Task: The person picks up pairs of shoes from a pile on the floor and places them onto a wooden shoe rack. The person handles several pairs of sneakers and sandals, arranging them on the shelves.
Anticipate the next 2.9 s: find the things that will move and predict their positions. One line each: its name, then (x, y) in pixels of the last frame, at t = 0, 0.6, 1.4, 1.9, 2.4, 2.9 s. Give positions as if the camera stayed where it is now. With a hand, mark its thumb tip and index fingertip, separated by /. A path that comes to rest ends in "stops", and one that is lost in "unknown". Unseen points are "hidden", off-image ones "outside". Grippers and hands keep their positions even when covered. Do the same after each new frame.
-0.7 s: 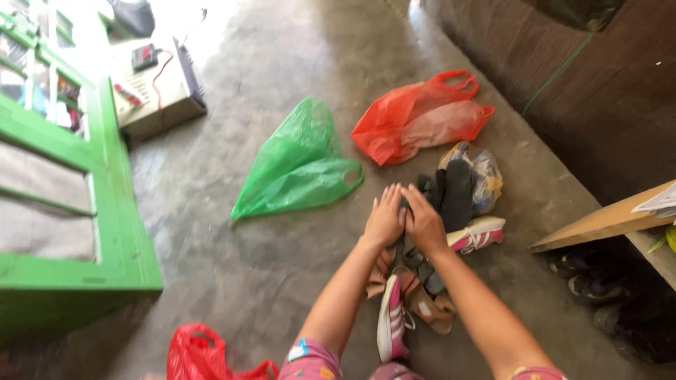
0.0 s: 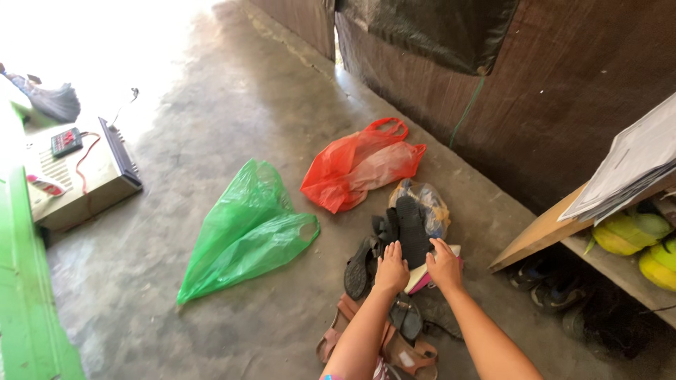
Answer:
clear plastic bag with shoes inside: (429, 207) (429, 207) (429, 207) (432, 211) (442, 219) (455, 250)
left hand: (405, 260)/(396, 240) (420, 268)/(408, 250) (416, 279)/(407, 261) (409, 282)/(401, 263) (409, 279)/(399, 261) (417, 256)/(406, 236)
right hand: (428, 252)/(432, 236) (429, 250)/(436, 237) (435, 238)/(422, 224) (433, 237)/(434, 239) (437, 239)/(436, 238) (454, 234)/(458, 231)

